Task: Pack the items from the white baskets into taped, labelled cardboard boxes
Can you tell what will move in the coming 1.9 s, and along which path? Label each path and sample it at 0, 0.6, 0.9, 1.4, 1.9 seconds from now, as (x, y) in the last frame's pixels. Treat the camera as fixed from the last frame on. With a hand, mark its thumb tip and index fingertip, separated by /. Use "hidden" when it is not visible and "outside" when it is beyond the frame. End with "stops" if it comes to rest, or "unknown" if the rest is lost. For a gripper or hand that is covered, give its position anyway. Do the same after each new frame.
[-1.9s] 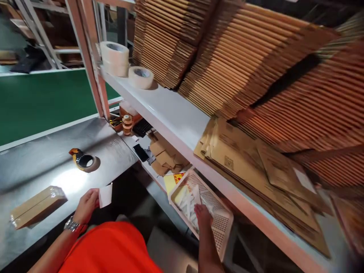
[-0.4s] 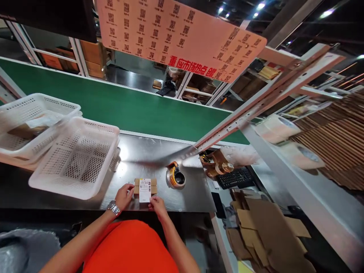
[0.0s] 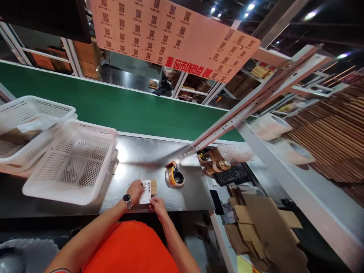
white shipping label: (146, 192) (146, 191) (147, 189) (148, 189) (153, 188)
left hand: (142, 188)/(145, 189) (144, 195)/(149, 184) (145, 195)/(149, 184) (149, 196)/(151, 180) (153, 196)/(154, 178)
right hand: (146, 198)/(151, 202) (146, 196)/(150, 200) (147, 195)/(149, 199) (156, 195)/(159, 200) (159, 181)/(155, 184)

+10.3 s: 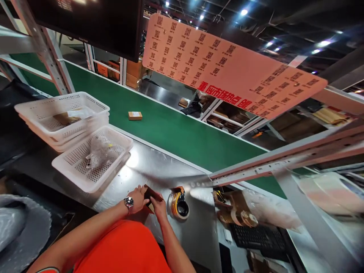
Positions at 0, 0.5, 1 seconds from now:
left hand: (145, 202)/(145, 189) (148, 203)/(146, 194) (144, 189)/(145, 187)

